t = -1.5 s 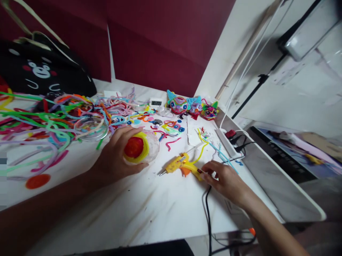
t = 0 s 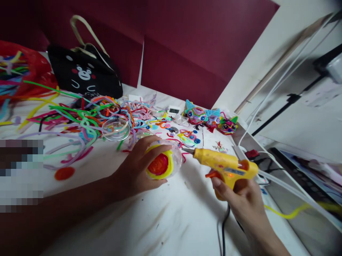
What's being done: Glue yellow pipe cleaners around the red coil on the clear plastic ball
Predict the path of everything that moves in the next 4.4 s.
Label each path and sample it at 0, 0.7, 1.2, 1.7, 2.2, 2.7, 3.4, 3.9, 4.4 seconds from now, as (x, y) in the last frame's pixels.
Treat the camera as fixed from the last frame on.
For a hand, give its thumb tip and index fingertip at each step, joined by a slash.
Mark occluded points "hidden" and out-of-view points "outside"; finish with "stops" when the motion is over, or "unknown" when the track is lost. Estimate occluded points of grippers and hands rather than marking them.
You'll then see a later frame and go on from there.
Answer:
clear plastic ball with red and yellow coil: (164, 161) (163, 166) stops
yellow hot glue gun: (226, 167) (217, 182) (217, 182) (218, 185) (217, 183) (218, 186) (216, 184) (218, 189) (218, 188)
loose yellow pipe cleaner: (297, 212) (277, 219) (276, 219) (277, 220) (278, 220) (284, 224) (285, 224) (286, 225) hidden
left hand: (162, 173)/(169, 148) (162, 177)/(169, 151) (162, 179)/(170, 152) (162, 178)/(168, 151) (161, 182)/(169, 154) (163, 181)/(168, 152) (163, 184)/(169, 154) (162, 179)/(168, 148) (161, 184)/(169, 152)
right hand: (209, 174)/(213, 172) (205, 190)/(205, 183) (203, 192)/(204, 183) (204, 194)/(203, 186) (204, 192)/(203, 183) (204, 195)/(207, 185) (204, 193)/(205, 183) (204, 195)/(209, 184) (205, 194)/(209, 185)

